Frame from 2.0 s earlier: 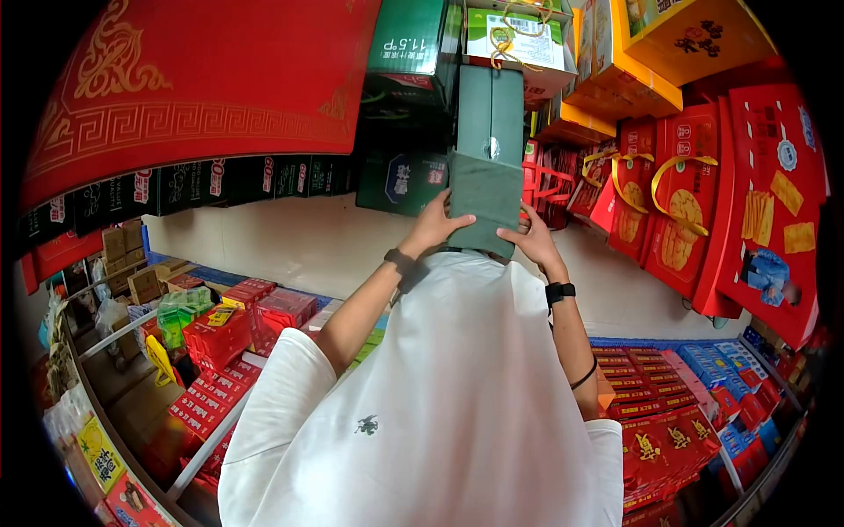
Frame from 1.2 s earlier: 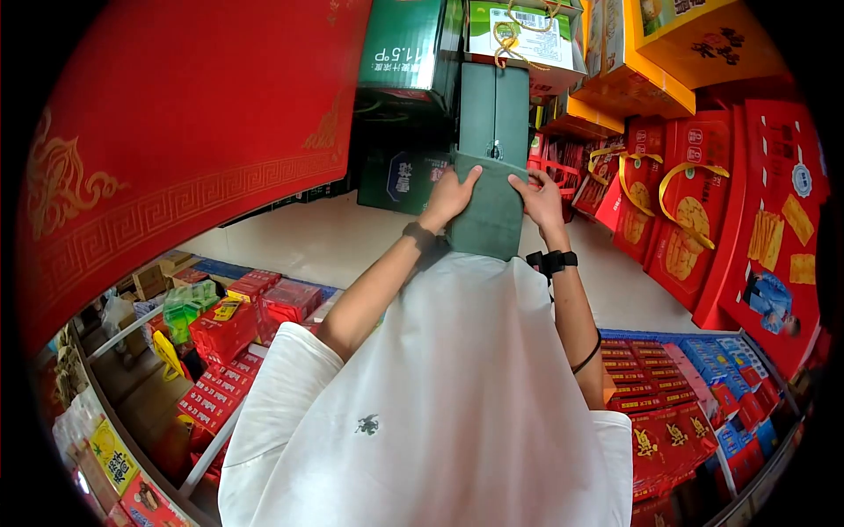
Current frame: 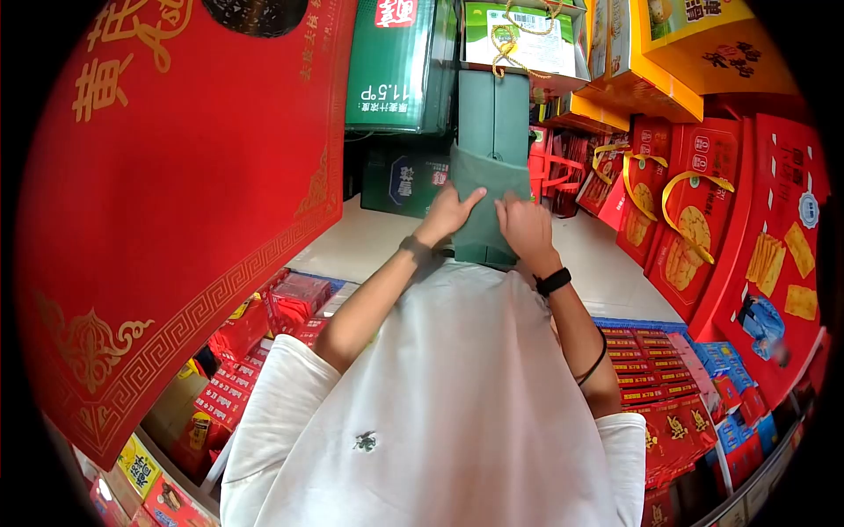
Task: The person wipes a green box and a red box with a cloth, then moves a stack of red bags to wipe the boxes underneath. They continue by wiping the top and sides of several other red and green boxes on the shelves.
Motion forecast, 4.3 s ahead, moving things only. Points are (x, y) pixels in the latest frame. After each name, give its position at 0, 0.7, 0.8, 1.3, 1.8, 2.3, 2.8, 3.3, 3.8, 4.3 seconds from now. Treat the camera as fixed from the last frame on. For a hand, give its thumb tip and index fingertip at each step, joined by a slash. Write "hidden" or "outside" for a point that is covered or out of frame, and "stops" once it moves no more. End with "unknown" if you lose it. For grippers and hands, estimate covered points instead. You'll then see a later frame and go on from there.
green cleaning cloth: (488, 195) (489, 185) (491, 166) (492, 146) (490, 216) (483, 232) (485, 218) (491, 190) (489, 172) (490, 157)
left hand: (483, 191)/(458, 183) (484, 179)/(462, 186) (483, 157)/(462, 172) (480, 148)/(454, 152) (479, 216)/(457, 205) (504, 255)/(497, 222) (516, 230)/(506, 195) (522, 196)/(510, 160) (527, 176)/(512, 140) (528, 159)/(513, 121)
right hand: (497, 204)/(509, 209) (495, 187)/(507, 190) (494, 164)/(507, 168) (492, 156)/(502, 156) (492, 241)/(501, 242) (541, 251)/(544, 258) (571, 263)/(571, 272) (571, 259)/(571, 267) (573, 253)/(573, 262) (574, 249)/(574, 259)

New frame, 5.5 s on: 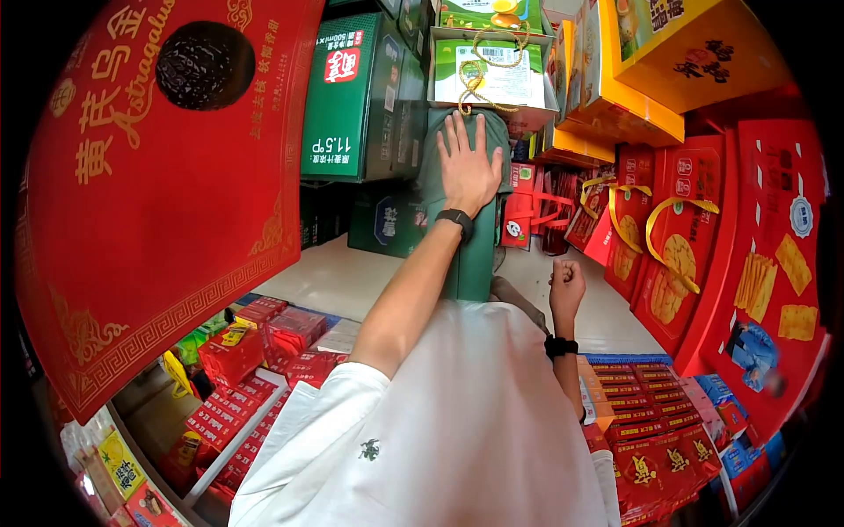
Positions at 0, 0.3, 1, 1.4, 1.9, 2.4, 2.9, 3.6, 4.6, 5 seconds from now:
green cleaning cloth: (467, 153) (466, 147) (468, 148) (468, 159) (466, 166) (461, 187) (458, 217) hidden (475, 297) (483, 350)
left hand: (499, 148)/(478, 115) (499, 142)/(477, 109) (499, 143)/(478, 110) (501, 152)/(480, 118) (499, 164)/(480, 127) (497, 189)/(480, 152) (494, 226)/(480, 189) unknown
right hand: (556, 259)/(557, 270) (554, 252)/(554, 263) (553, 263)/(553, 273) (557, 294)/(556, 304) (556, 316)/(553, 325) (551, 323)/(549, 331) (554, 321)/(552, 329) (560, 313)/(559, 323) (571, 311)/(569, 316) (556, 341)/(560, 340)

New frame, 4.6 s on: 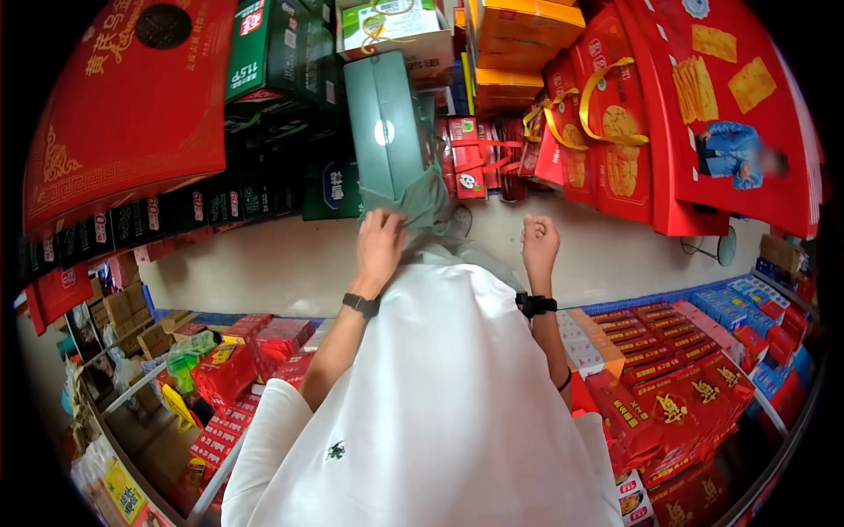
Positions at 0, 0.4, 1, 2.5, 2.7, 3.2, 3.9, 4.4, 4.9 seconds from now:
green cleaning cloth: (411, 209) (411, 232) (449, 292) (644, 366) (660, 352) (712, 301) (714, 238) (726, 236) (710, 255)
left hand: (400, 229)/(403, 221) (390, 239)/(390, 228) (451, 301)/(450, 282) (672, 270)/(670, 237) (702, 237)/(701, 195) (712, 203)/(695, 172) (690, 205)/(665, 164) (685, 199)/(648, 147) (704, 207)/(672, 161)
right hand: (526, 216)/(526, 223) (509, 234)/(514, 235) (453, 304)/(466, 282) (656, 373)/(654, 358) (669, 358)/(667, 345) (721, 297)/(718, 285) (719, 237)/(716, 208) (730, 237)/(725, 201) (715, 245)/(711, 229)

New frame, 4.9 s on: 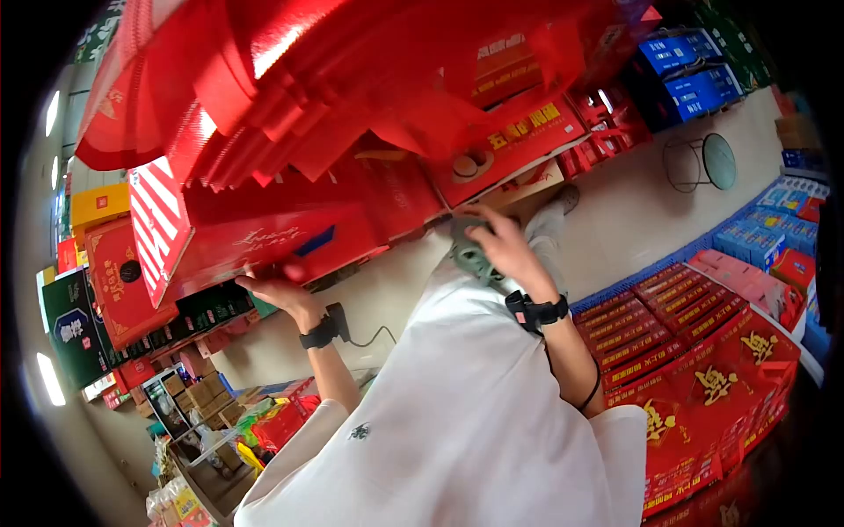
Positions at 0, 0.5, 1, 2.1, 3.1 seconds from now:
green cleaning cloth: (471, 246) (581, 243) (478, 161) hidden (723, 263)
left hand: (233, 280)/(248, 244) (242, 276)/(258, 245) (252, 278)/(267, 247) (405, 272)/(415, 281) (659, 191)/(649, 197)
right hand: (472, 228)/(462, 210) (606, 229)/(593, 220) (478, 165)/(491, 145) (612, 328)/(616, 330) (733, 253)/(728, 246)

